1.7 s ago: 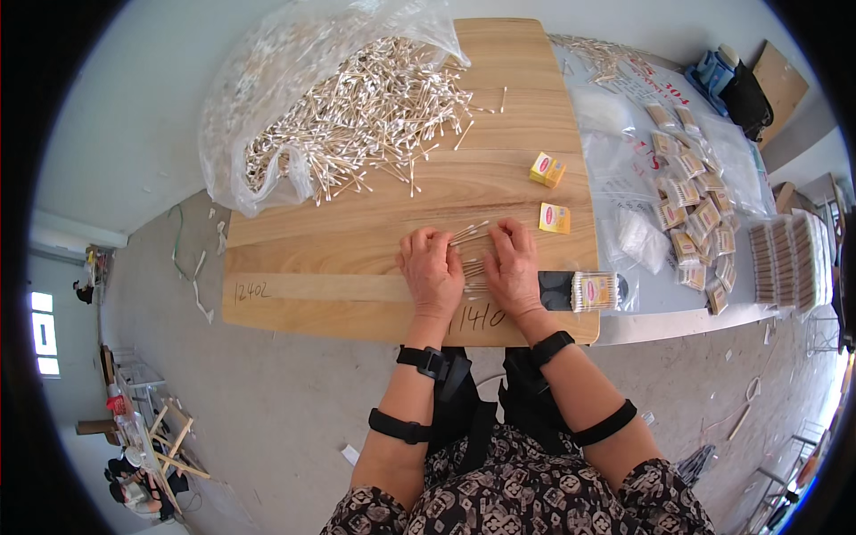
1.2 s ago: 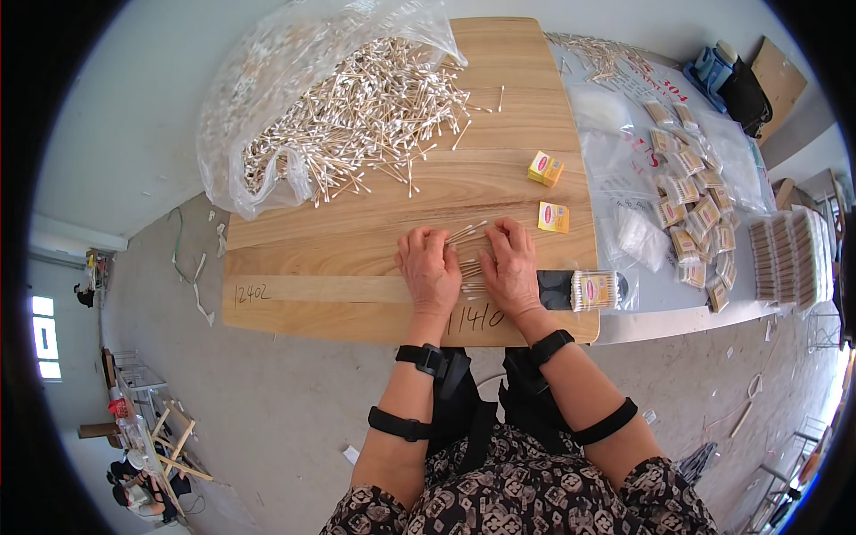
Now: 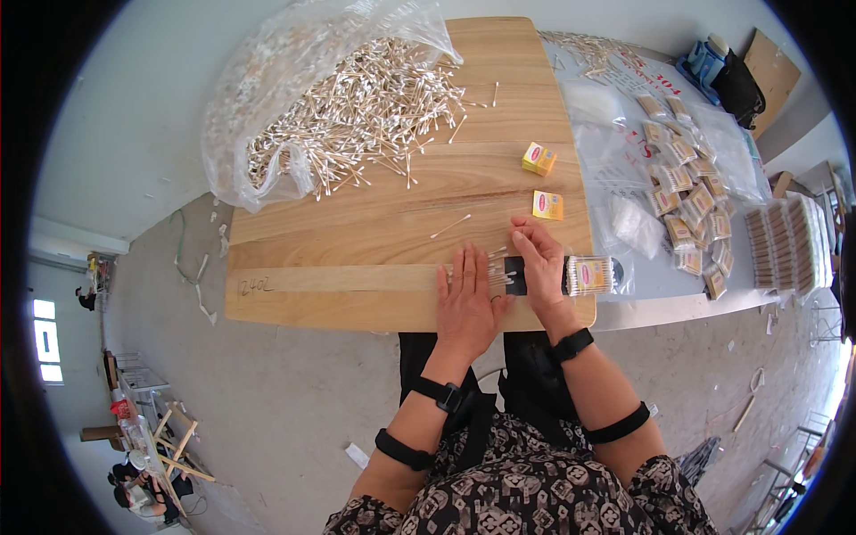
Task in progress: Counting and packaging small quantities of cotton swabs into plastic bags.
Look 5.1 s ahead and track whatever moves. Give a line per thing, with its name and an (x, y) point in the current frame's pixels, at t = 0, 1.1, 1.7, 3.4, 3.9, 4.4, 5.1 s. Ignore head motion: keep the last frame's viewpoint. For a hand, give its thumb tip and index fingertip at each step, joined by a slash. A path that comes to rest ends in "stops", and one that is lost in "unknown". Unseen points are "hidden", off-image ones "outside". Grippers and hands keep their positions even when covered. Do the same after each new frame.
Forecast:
small bunch of cotton swabs: (495, 274) (513, 269) (505, 275) (538, 274) (560, 275) (558, 275) hidden
left hand: (505, 295)/(477, 252) (513, 283)/(497, 246) (467, 248)/(472, 222) (538, 318)/(525, 265) (558, 298)/(545, 249) (555, 256)/(541, 227) (552, 270)/(544, 247)
right hand: (516, 235)/(512, 236) (537, 239)/(524, 226) (544, 247)/(534, 230) (575, 294)/(592, 250) (586, 281)/(608, 245) (607, 253)/(593, 255) (612, 253)/(588, 251)

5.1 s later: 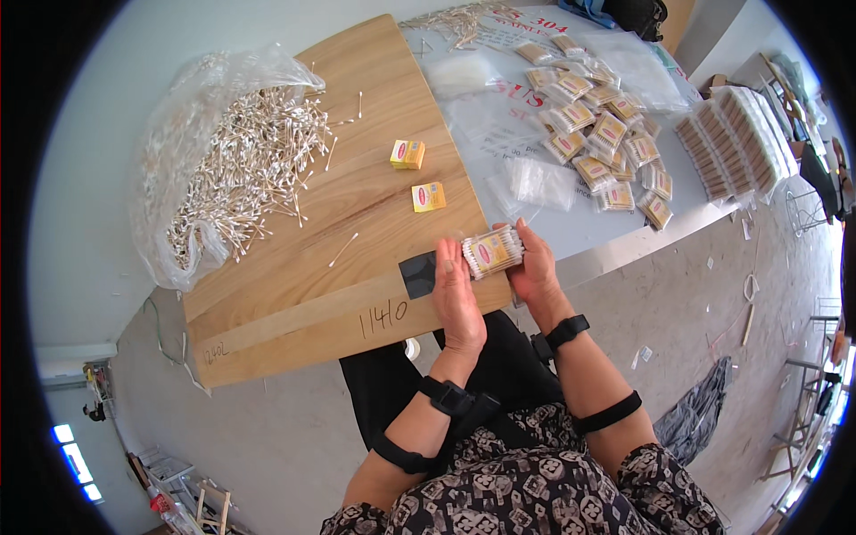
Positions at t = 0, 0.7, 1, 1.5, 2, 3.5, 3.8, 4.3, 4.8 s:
clear swab bag with yellow label: (492, 250) (494, 250) (499, 248) (516, 243) stops
left hand: (447, 261)/(442, 238) (449, 258)/(453, 242) (448, 253)/(459, 240) (435, 249)/(465, 241) (451, 241)/(470, 235) (489, 251)/(473, 231) (480, 249)/(466, 227) (489, 259)/(476, 242) (480, 257)/(467, 241)
right hand: (522, 218)/(496, 225) (529, 232)/(519, 222) (511, 236)/(518, 221) (504, 239)/(511, 222) (498, 243)/(509, 222) (506, 234)/(509, 218) (504, 234)/(510, 217) (510, 232)/(512, 219) (512, 231)/(511, 219)

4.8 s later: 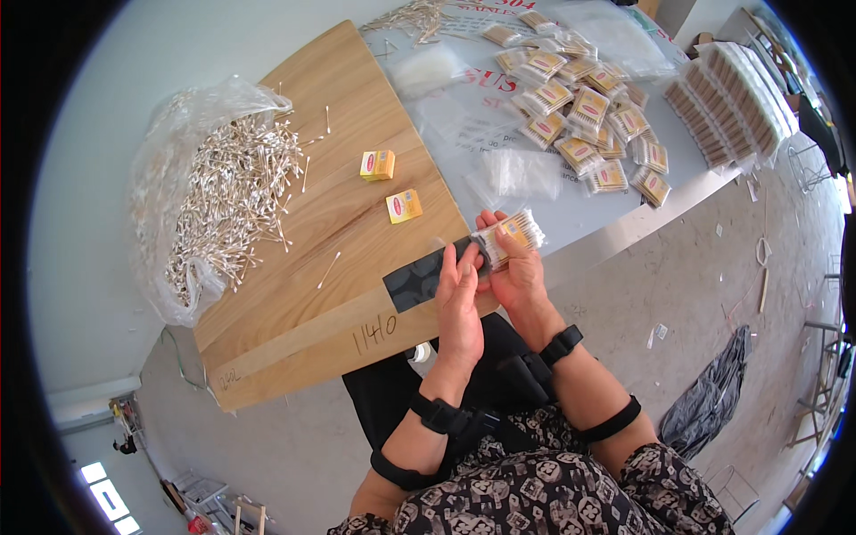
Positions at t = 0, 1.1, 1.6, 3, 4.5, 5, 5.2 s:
left hand: (463, 262)/(452, 244) (467, 258)/(459, 242) (482, 253)/(466, 227) (487, 265)/(465, 240) (476, 271)/(468, 243) (519, 289)/(479, 244) (520, 284)/(477, 237)
right hand: (498, 227)/(497, 213) (502, 225)/(494, 214) (499, 223)/(493, 212) (504, 222)/(493, 214) (499, 228)/(492, 219) (513, 220)/(487, 217) (516, 220)/(483, 216)

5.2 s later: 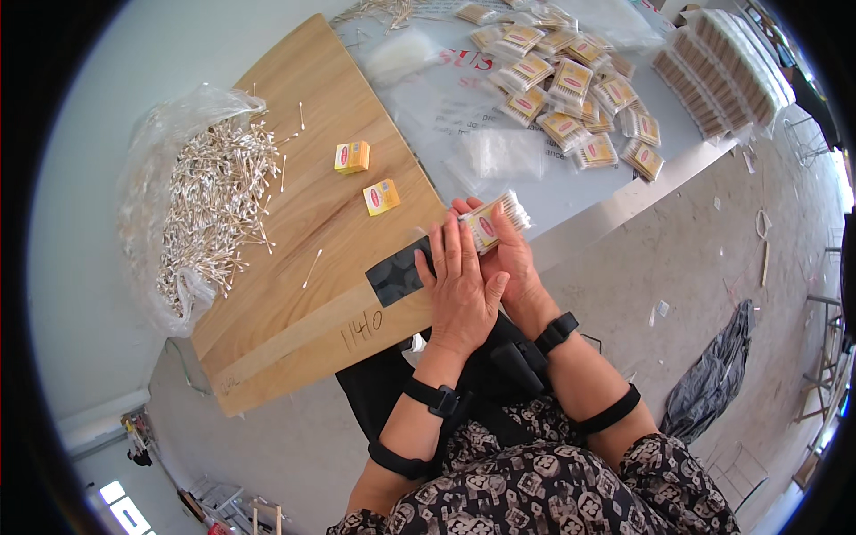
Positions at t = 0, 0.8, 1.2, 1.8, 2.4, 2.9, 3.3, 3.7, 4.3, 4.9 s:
clear swab bag with yellow label: (494, 222) (493, 221) (488, 223) (489, 226) (493, 222) (504, 230) (425, 274) (397, 291) stops
left hand: (508, 270)/(460, 224) (478, 267)/(448, 228) (468, 269)/(437, 232) (488, 267)/(452, 219) (461, 267)/(431, 228) (465, 260)/(461, 226) (410, 297)/(404, 279) (380, 302)/(378, 298) (401, 296)/(391, 287) (385, 289)/(378, 288)
right hand: (501, 204)/(468, 202) (481, 211)/(464, 211) (483, 209)/(466, 212) (490, 209)/(466, 208) (485, 208)/(476, 206) (508, 202)/(489, 206) (422, 243)/(408, 257) (416, 292)/(409, 266) (409, 295)/(397, 280) (400, 287)/(400, 276)

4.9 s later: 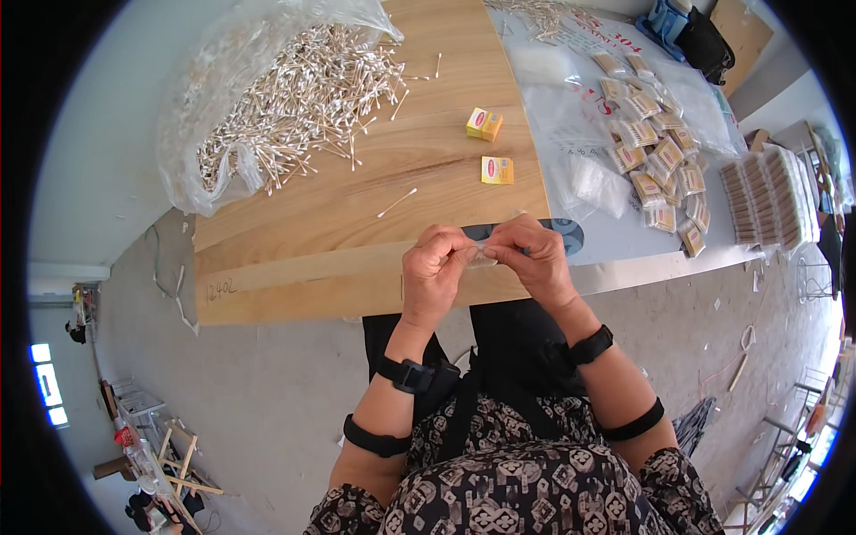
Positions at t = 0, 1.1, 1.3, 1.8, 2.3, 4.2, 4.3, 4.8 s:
clear swab bag with yellow label: (480, 253) (476, 251) (469, 253) (474, 254) (473, 256) (484, 277) (483, 279) (478, 259)
left hand: (472, 250)/(468, 246) (449, 252)/(451, 246) (439, 251)/(440, 245) (479, 251)/(473, 249) (478, 259)/(477, 251) (477, 313)/(471, 307) (474, 313)/(467, 308) (452, 287)/(447, 289)
right hand: (488, 254)/(492, 244) (501, 249)/(503, 242) (525, 250)/(526, 239) (495, 255)/(494, 246) (492, 260)/(493, 248) (492, 315)/(487, 297) (491, 316)/(485, 298) (488, 297)/(483, 292)

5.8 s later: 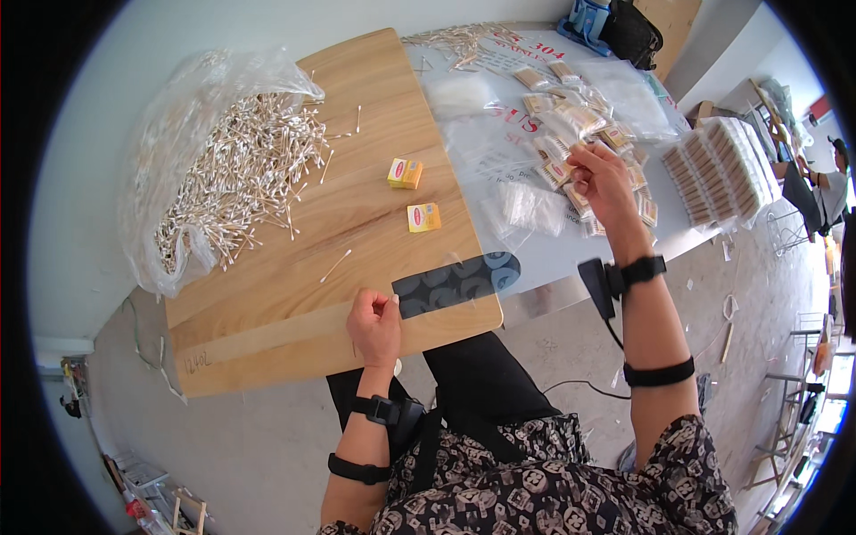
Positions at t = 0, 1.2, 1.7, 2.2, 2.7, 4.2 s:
empty clear plastic bag: hidden (498, 272) (482, 290) (480, 301) (490, 304) (495, 283)
left hand: (392, 298)/(382, 307) (496, 285)/(486, 282) (471, 289)/(470, 299) (473, 297)/(472, 306) (478, 293)/(484, 286) (482, 253)/(484, 247)
right hand: (566, 160)/(570, 166) (506, 281)/(513, 280) (490, 299)/(500, 299) (482, 297)/(490, 303) (500, 305)/(509, 306) (503, 279)/(505, 289)

